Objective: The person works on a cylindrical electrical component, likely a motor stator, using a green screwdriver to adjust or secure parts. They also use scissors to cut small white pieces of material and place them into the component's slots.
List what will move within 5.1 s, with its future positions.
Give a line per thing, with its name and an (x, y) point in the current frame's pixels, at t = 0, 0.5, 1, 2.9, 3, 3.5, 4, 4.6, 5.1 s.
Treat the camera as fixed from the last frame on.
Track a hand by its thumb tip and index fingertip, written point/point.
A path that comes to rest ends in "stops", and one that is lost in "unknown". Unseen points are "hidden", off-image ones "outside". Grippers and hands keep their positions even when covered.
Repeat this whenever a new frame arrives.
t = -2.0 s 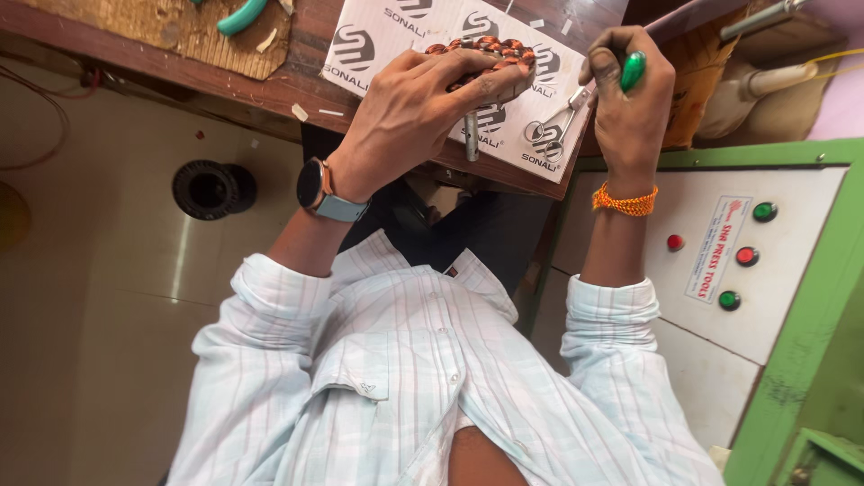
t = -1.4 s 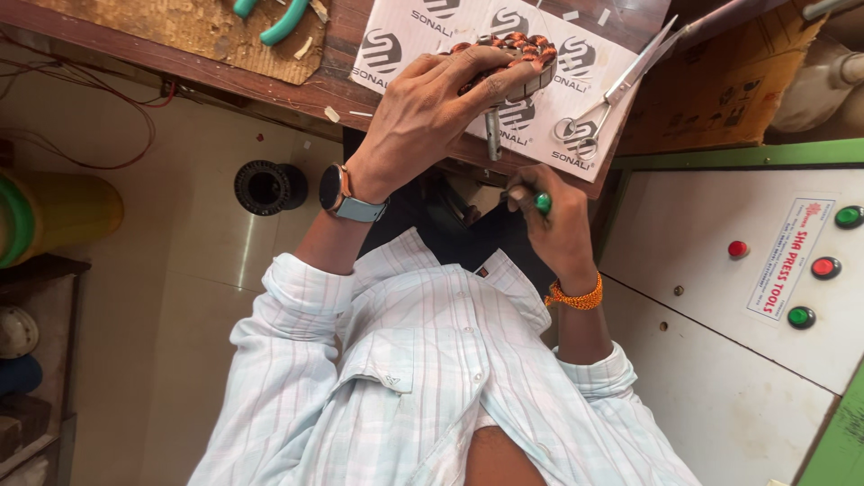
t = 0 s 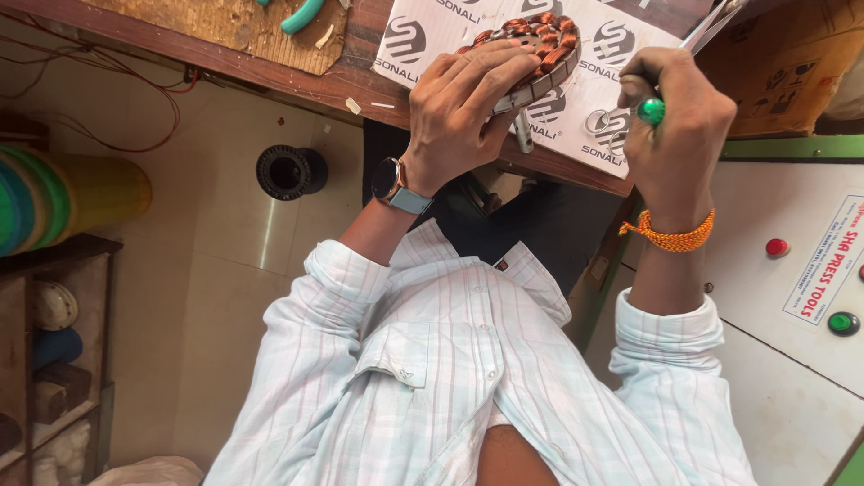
copper-wound motor stator with shaft: (527, 65) (520, 61) (513, 57) (501, 41) (480, 9) outside outside outside (482, 18)
green-handled screwdriver: (651, 111) (634, 76) (609, 78) outside stops
small white insulation strip: hidden hidden hidden hidden hidden (566, 16) (499, 65) (509, 56) (522, 77)
left hand: (518, 98)/(531, 59) (521, 97)/(531, 54) (515, 98)/(527, 52) (498, 89)/(509, 17) (486, 37)/outside (463, 11)/outside (476, 23)/outside (493, 28)/outside (484, 43)/outside
right hand: (639, 73)/(636, 79) (637, 34)/(627, 36) (608, 34)/(596, 33) outside outside (562, 9)/(577, 7) (483, 50)/(504, 51) (502, 44)/(522, 48) (517, 76)/(533, 63)

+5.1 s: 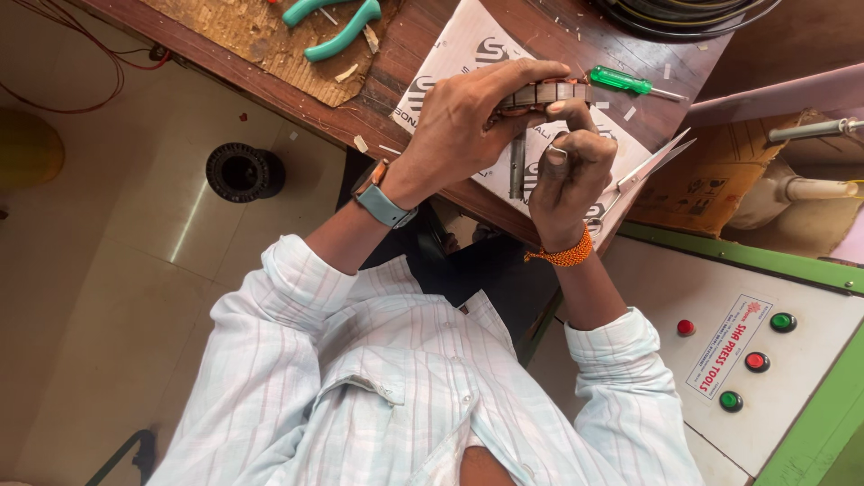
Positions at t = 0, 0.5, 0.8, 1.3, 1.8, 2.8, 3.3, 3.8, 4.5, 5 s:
copper-wound motor stator with shaft: (539, 97) (537, 92) (552, 97) (543, 109) (546, 104) (547, 111) (545, 107) (526, 108) (547, 93) (552, 84)
small white insulation strip: (558, 150) (588, 128) (617, 102) (582, 107) (572, 113) (570, 118) (562, 115) (546, 120) (560, 107) (556, 96)
left hand: (533, 116)/(562, 66) (549, 101)/(560, 63) (556, 103)/(559, 66) (556, 117)/(557, 86) (559, 119)/(552, 85) (555, 120)/(548, 87) (556, 124)/(552, 81) (525, 111)/(545, 70) (544, 114)/(551, 74) (553, 108)/(545, 71)
right hand: (556, 148)/(567, 141) (591, 118)/(598, 117) (613, 105)/(633, 96) (586, 111)/(602, 102) (578, 111)/(584, 108) (571, 116)/(587, 116) (567, 114)/(577, 115) (548, 116)/(563, 109) (559, 101)/(576, 93) (560, 93)/(569, 89)

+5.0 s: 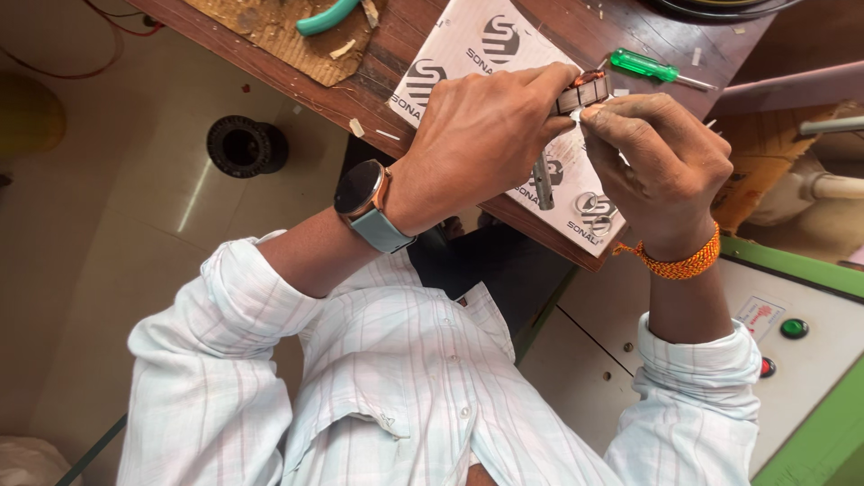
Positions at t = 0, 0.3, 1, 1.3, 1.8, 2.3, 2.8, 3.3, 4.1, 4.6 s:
copper-wound motor stator with shaft: (572, 94) (584, 91) (587, 90) (567, 90) (573, 108) (562, 103) (556, 107) (546, 111) (570, 113) (581, 110)
small white insulation strip: (576, 115) (588, 111) (593, 108) (735, 137) (620, 123) (594, 124) (576, 128) (567, 132) stops
left hand: (571, 123)/(565, 77) (578, 120)/(555, 91) (568, 107)/(557, 87) (562, 119)/(540, 83) (561, 138)/(565, 85) (555, 135)/(557, 80) (550, 137)/(552, 89) (553, 137)/(562, 85) (564, 136)/(561, 99) (561, 126)/(552, 102)
right hand: (581, 110)/(593, 111) (592, 113)/(601, 113) (617, 116)/(618, 108) (736, 125)/(733, 100) (623, 108)/(638, 110) (592, 117)/(615, 120) (576, 118)/(592, 126) (564, 121)/(590, 125) (575, 128)/(583, 131) (578, 134)/(577, 129)

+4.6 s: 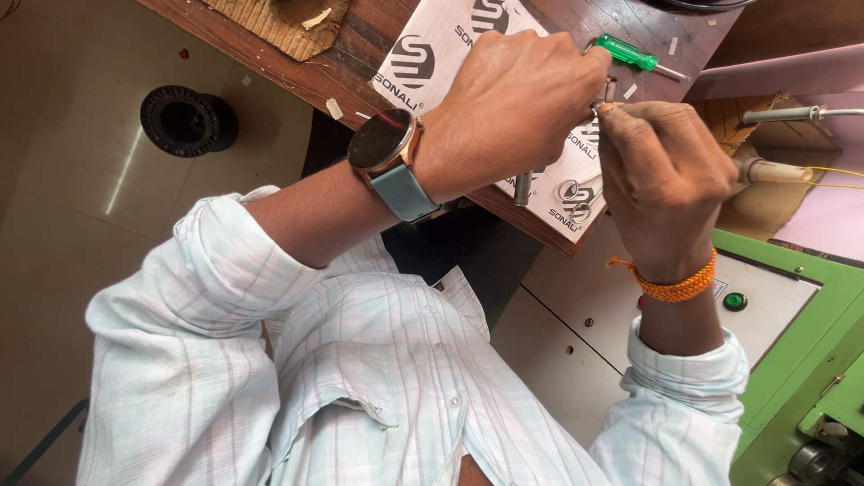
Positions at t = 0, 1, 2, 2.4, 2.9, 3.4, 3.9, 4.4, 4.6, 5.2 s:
copper-wound motor stator with shaft: (601, 92) (557, 127) (578, 77) (579, 82) (558, 103) (550, 111) (547, 108) (542, 115) stops
small white insulation strip: (595, 112) (597, 110) (592, 97) (585, 98) (579, 106) hidden hidden hidden hidden hidden
left hand: (578, 107)/(572, 81) (575, 107)/(578, 92) (571, 104)/(559, 69) (578, 102)/(557, 71) (558, 101)/(557, 80) (566, 108)/(564, 79) (559, 102)/(562, 93) (563, 105)/(562, 93) (568, 103)/(561, 98) (573, 99)/(553, 97)
right hand: (605, 116)/(610, 110) (607, 111)/(611, 112) (594, 96)/(610, 99) (589, 103)/(595, 98) (586, 108)/(589, 111) (591, 107)/(587, 111) (586, 107)/(587, 110) (596, 111)/(594, 113) (597, 107)/(600, 108) (594, 108)/(592, 112)

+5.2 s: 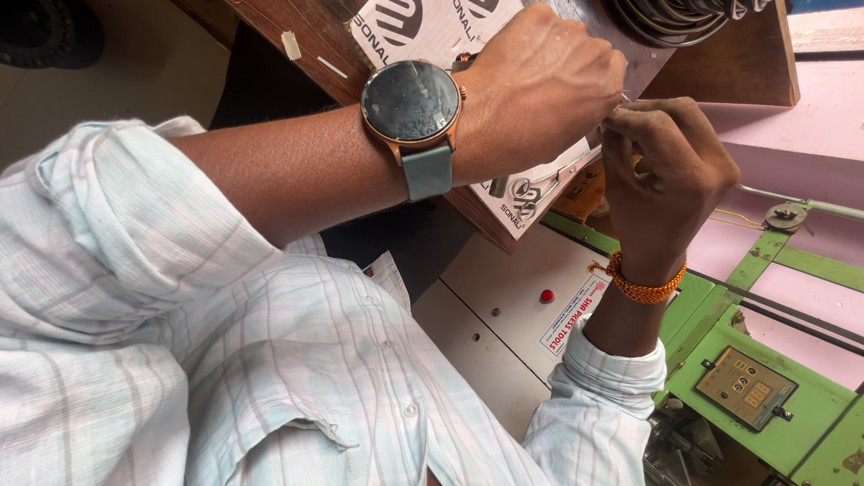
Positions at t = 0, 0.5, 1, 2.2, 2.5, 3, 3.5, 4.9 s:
copper-wound motor stator with shaft: (547, 112) (554, 107) (587, 93) (552, 135) (580, 127) (570, 138) (560, 135) (550, 130)
small white insulation strip: hidden hidden (608, 106) (564, 165) (577, 153) (567, 173) (561, 171) (564, 160)
left hand: (583, 100)/(563, 93) (566, 103)/(570, 74) (570, 96)/(569, 75) (529, 161)/(571, 116) (566, 184)/(602, 100) (562, 188)/(574, 113) (560, 192)/(554, 115) (557, 173)/(552, 113)
right hand: (609, 114)/(613, 116) (597, 107)/(603, 106) (606, 114)/(611, 111) (560, 163)/(592, 115) (584, 161)/(605, 112) (581, 179)/(598, 124) (583, 171)/(594, 119) (575, 156)/(572, 128)

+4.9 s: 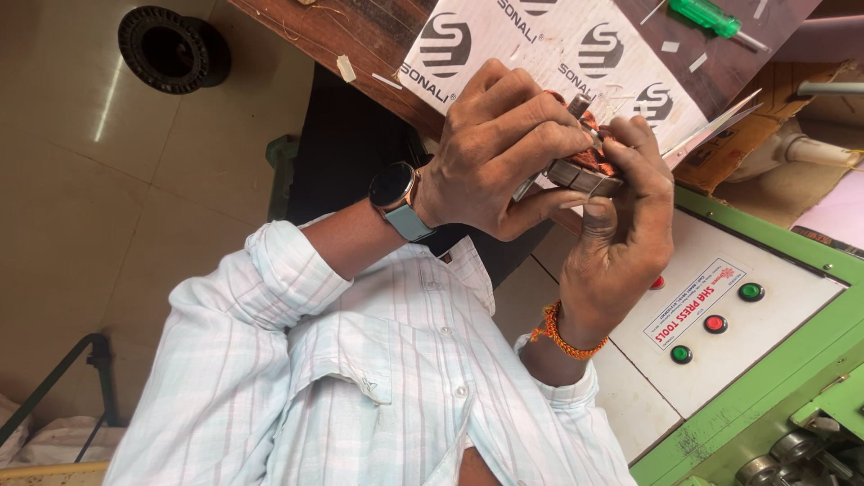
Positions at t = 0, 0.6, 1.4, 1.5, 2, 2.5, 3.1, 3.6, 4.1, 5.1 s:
copper-wound motor stator with shaft: (578, 162) (613, 126) (595, 114) (592, 114) (602, 118) (598, 135) (557, 150) (561, 133) (619, 155) (619, 125)
green-handled screwdriver: (715, 22) (715, 22) (715, 22) (715, 22) (715, 22) (715, 22) (715, 22) (715, 22) (715, 22) (804, 215)
small white insulation strip: (594, 194) (633, 137) (606, 115) (596, 115) (591, 107) hidden hidden hidden hidden hidden
left hand: (590, 206)/(581, 142) (594, 162)/(610, 88) (570, 134)/(581, 68) (561, 133)/(580, 65) (563, 128)/(591, 58) (610, 239)/(668, 184) (608, 116)/(603, 97) (577, 73)/(598, 44) (600, 179)/(712, 99) (609, 148)/(654, 85)
right hand: (594, 200)/(613, 150) (601, 186)/(643, 187) (613, 186)/(655, 138) (648, 203)/(725, 169) (608, 180)/(667, 145) (585, 179)/(626, 138) (582, 178)/(598, 176) (603, 160)/(624, 157) (675, 147)/(724, 107) (852, 278)/(862, 211)

